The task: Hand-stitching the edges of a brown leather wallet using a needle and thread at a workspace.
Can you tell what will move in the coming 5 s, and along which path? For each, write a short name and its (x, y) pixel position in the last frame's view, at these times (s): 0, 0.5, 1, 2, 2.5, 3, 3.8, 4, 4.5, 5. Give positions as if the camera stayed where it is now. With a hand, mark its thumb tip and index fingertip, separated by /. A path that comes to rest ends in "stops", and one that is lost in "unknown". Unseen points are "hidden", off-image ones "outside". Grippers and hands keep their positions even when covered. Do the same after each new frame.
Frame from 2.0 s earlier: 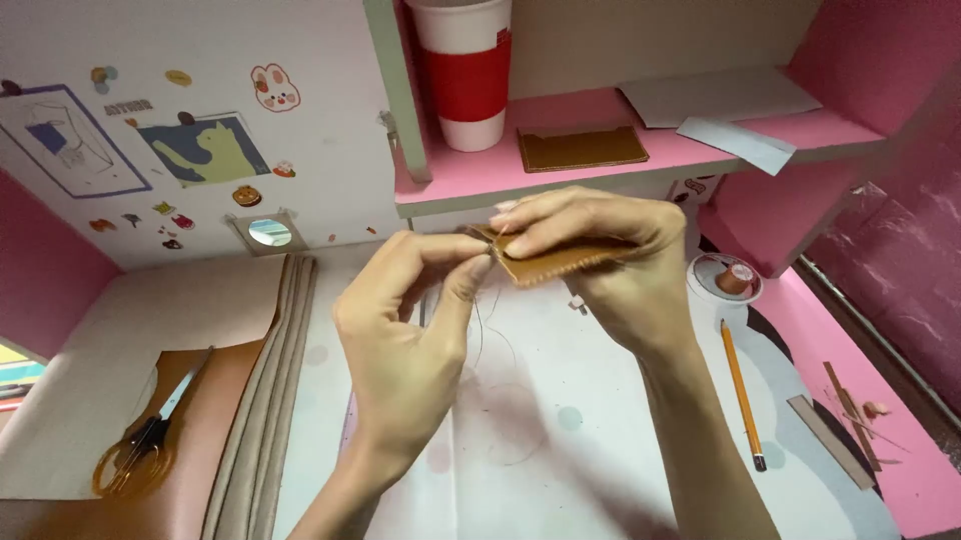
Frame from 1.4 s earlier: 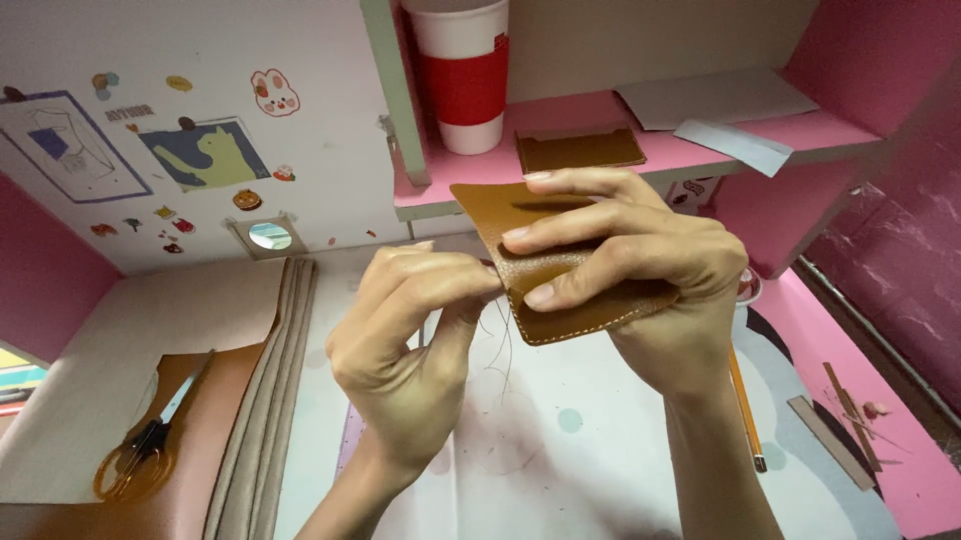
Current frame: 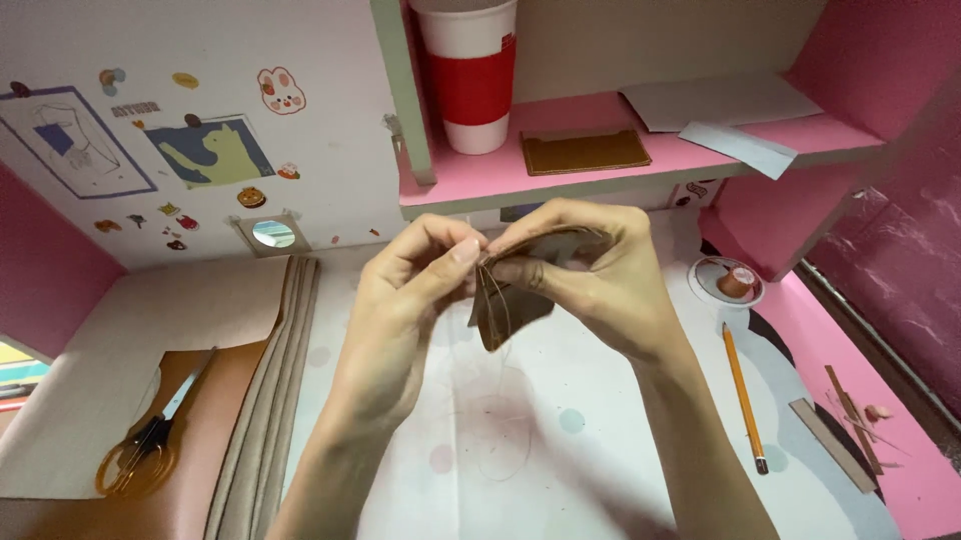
brown leather wallet: (520, 285) (532, 293) (572, 239) (756, 208) (715, 212) (608, 280) (559, 298) (557, 296) (552, 276) (537, 285)
sewing needle with thread: (483, 251) (385, 227) (170, 181) (52, 270) (17, 296) (307, 185) (539, 263) (538, 263) (521, 252) (500, 253)
left hand: (473, 249)/(471, 262) (381, 221)/(362, 209) (168, 179)/(181, 180) (29, 305)/(24, 289) (54, 300)/(12, 287) (297, 183)/(310, 194) (522, 269)/(522, 276) (522, 269)/(522, 278) (506, 262)/(518, 259) (506, 256)/(480, 243)
right hand: (487, 266)/(493, 256) (509, 275)/(506, 275) (572, 202)/(567, 187) (787, 150)/(776, 138) (739, 149)/(723, 155) (631, 230)/(603, 226) (552, 252)/(534, 252) (548, 253)/(530, 253) (529, 236)/(524, 256) (503, 253)/(507, 248)

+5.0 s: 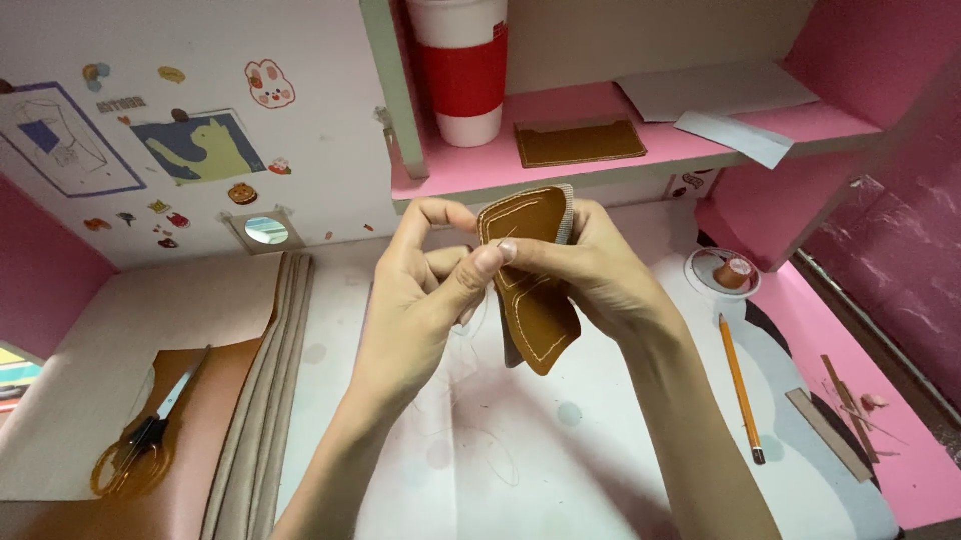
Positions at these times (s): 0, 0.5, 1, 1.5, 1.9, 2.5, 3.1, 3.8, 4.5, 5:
brown leather wallet: (530, 279) (534, 276) (533, 274) (533, 274) (530, 250) (753, 144) (707, 150) (507, 256) (503, 273) (513, 254)
sewing needle with thread: (493, 247) (483, 236) (492, 236) (491, 244) (416, 236) (107, 242) (180, 167) (479, 227) (407, 246) (405, 237)
left hand: (498, 250)/(472, 237) (469, 247)/(454, 215) (492, 253)/(493, 226) (485, 251)/(485, 248) (418, 241)/(422, 253) (94, 232)/(101, 238) (179, 162)/(178, 156) (469, 234)/(474, 226) (422, 224)/(424, 231) (445, 227)/(438, 227)
right hand: (495, 247)/(500, 242) (493, 239)/(509, 240) (491, 237)/(502, 234) (493, 237)/(495, 233) (500, 217)/(505, 206) (776, 105)/(803, 103) (722, 125)/(713, 125) (489, 227)/(489, 224) (482, 235)/(479, 232) (492, 217)/(496, 218)

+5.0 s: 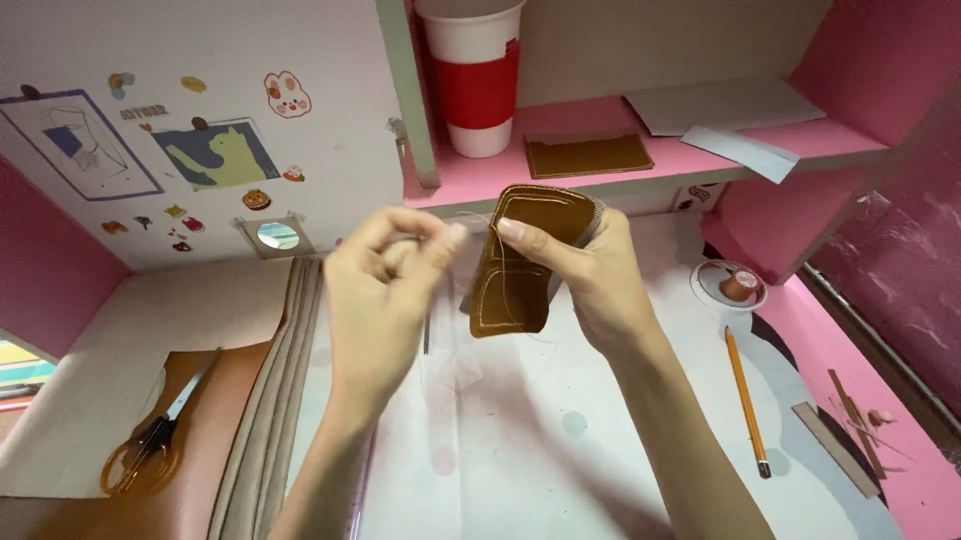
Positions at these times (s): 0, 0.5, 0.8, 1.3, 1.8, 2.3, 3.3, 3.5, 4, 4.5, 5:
brown leather wallet: (524, 261) (526, 264) (525, 266) (544, 242) (549, 241) (539, 241) (533, 248) (534, 248) (537, 250) (553, 236) (568, 232)
sewing needle with thread: (420, 243) (442, 306) (446, 302) (489, 356) (555, 389) (450, 312) (486, 249) (483, 246) (486, 244) (492, 248) (504, 251)
left hand: (460, 234)/(452, 233) (478, 262)/(481, 260) (483, 263)/(471, 262) (544, 343)/(540, 338) (543, 400)/(544, 405) (421, 325)/(416, 355) (478, 256)/(510, 277) (473, 255)/(505, 274) (478, 255)/(507, 276) (486, 264)/(515, 284) (500, 268)/(529, 288)
right hand: (504, 225)/(508, 226) (490, 235)/(500, 228) (497, 240)/(503, 225) (513, 210)/(523, 202) (523, 205)/(533, 201) (517, 222)/(523, 215) (499, 228)/(509, 237) (499, 226)/(502, 235) (503, 233)/(514, 222) (509, 227)/(512, 222) (516, 234)/(522, 226)

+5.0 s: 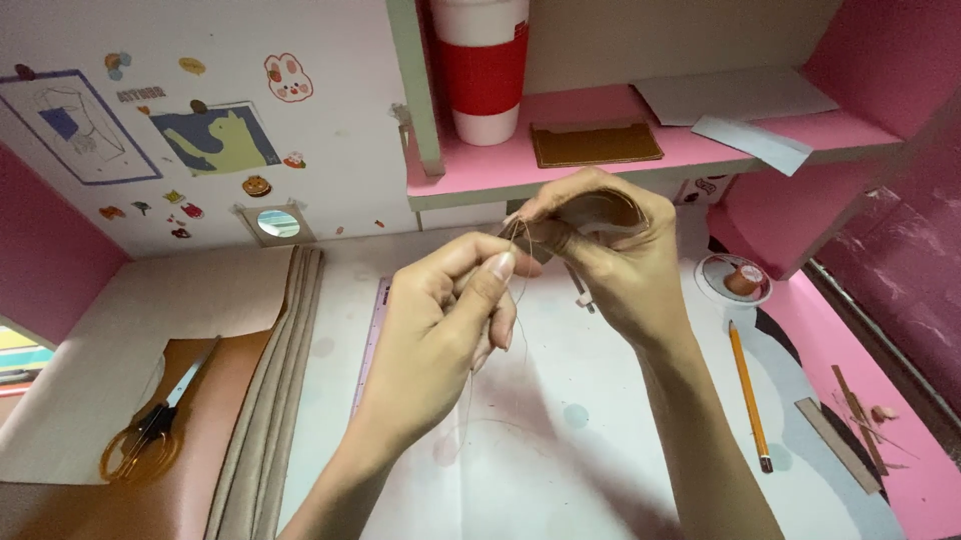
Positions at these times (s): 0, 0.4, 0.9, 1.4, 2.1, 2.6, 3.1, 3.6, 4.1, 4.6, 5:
brown leather wallet: (578, 222) (580, 224) (580, 221) (564, 232) (545, 252) (686, 179) (810, 164) (725, 170) (558, 243) (543, 259) (549, 265)
sewing needle with thread: (512, 240) (511, 237) (515, 243) (518, 242) (337, 179) (121, 169) (78, 207) (43, 237) (449, 211) (509, 235) (505, 236)
left hand: (508, 258)/(538, 279) (506, 256)/(539, 276) (511, 254)/(543, 279) (472, 224)/(490, 282) (363, 199)/(340, 178) (121, 162)/(142, 177) (17, 301)/(26, 300) (0, 243)/(57, 225) (430, 217)/(438, 218) (492, 246)/(502, 239) (485, 243)/(495, 247)
right hand: (524, 223)/(531, 215) (525, 219)/(532, 211) (531, 216)/(537, 212) (522, 222)/(534, 213) (514, 236)/(513, 247) (676, 155)/(681, 141) (839, 127)/(835, 115) (741, 132)/(734, 122) (554, 216)/(539, 208) (535, 221)/(522, 225) (530, 225)/(520, 232)

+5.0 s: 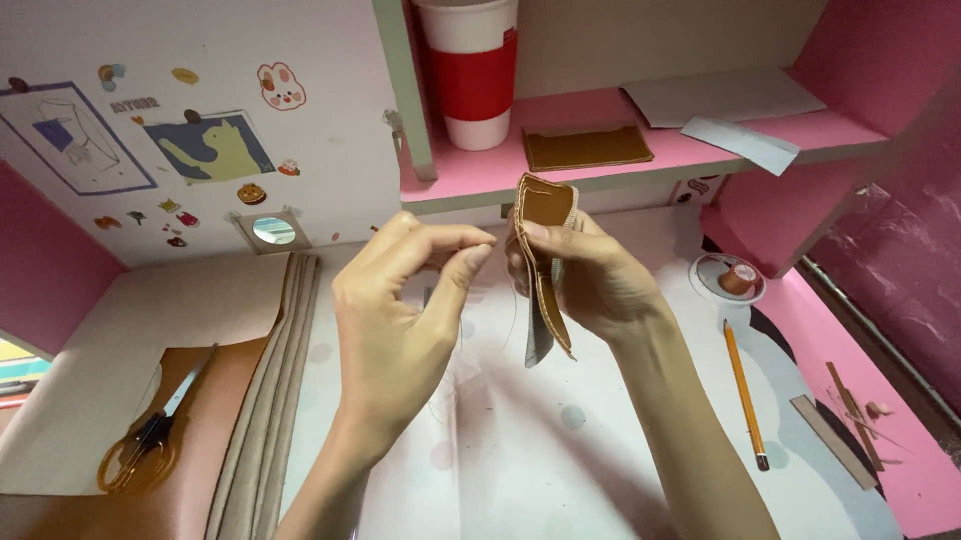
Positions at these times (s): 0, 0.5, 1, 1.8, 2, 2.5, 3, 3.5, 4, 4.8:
brown leather wallet: (544, 267) (543, 266) (545, 264) (542, 266) (545, 267) (543, 267) (544, 295) (548, 296) (559, 276) (564, 281)
sewing needle with thread: (499, 240) (499, 240) (498, 239) (499, 239) (498, 240) (499, 240) (541, 256) (542, 262) (525, 259) (521, 264)
left hand: (479, 246)/(489, 250) (477, 247)/(488, 255) (477, 247)/(488, 253) (475, 246)/(489, 254) (475, 247)/(486, 253) (475, 245)/(489, 254) (515, 272)/(526, 263) (515, 273)/(531, 273) (501, 268)/(515, 264) (505, 267)/(511, 270)
right hand: (524, 229)/(514, 236) (523, 229)/(519, 237) (523, 229)/(519, 233) (521, 229)/(516, 238) (524, 227)/(520, 236) (520, 231)/(518, 241) (530, 280)/(533, 247) (533, 280)/(537, 254) (538, 247)/(533, 249) (536, 256)/(549, 265)

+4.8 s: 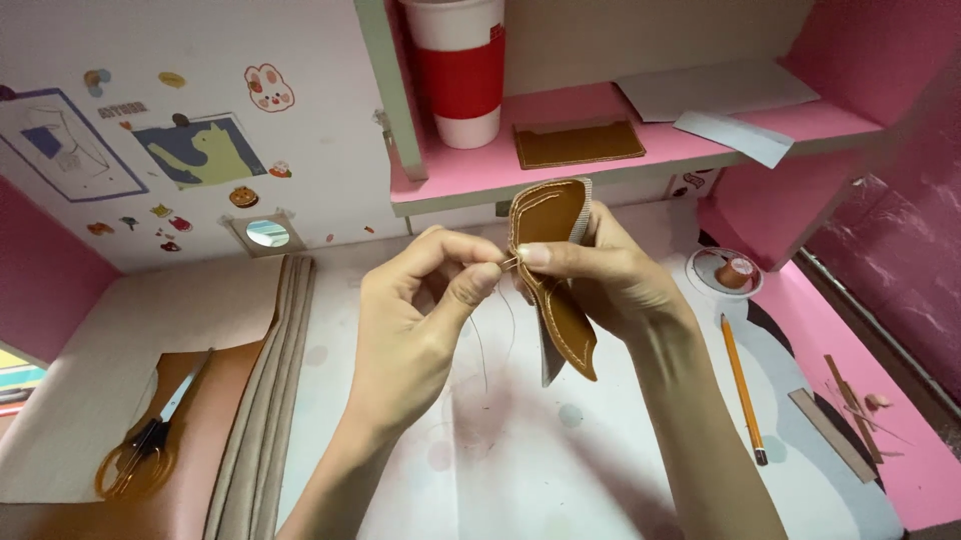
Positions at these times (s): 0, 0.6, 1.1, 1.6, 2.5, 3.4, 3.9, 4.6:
brown leather wallet: (553, 279) (545, 287) (542, 306) (548, 310) (545, 278) (543, 280) (550, 280) (562, 288)
sewing needle with thread: (509, 262) (522, 260) (540, 273) (541, 279) (517, 274) (498, 268) (496, 262) (492, 260)
left hand: (493, 267)/(499, 270) (506, 268)/(520, 263) (521, 283)/(533, 289) (525, 290)/(531, 302) (500, 280)/(505, 293) (488, 271)/(483, 286) (489, 266)/(478, 280) (468, 247)/(477, 273)
right hand: (524, 255)/(538, 263) (533, 256)/(521, 249) (544, 285)/(532, 260) (564, 270)/(528, 266) (529, 257)/(511, 251) (501, 257)/(545, 266) (510, 250)/(533, 259) (520, 250)/(545, 259)

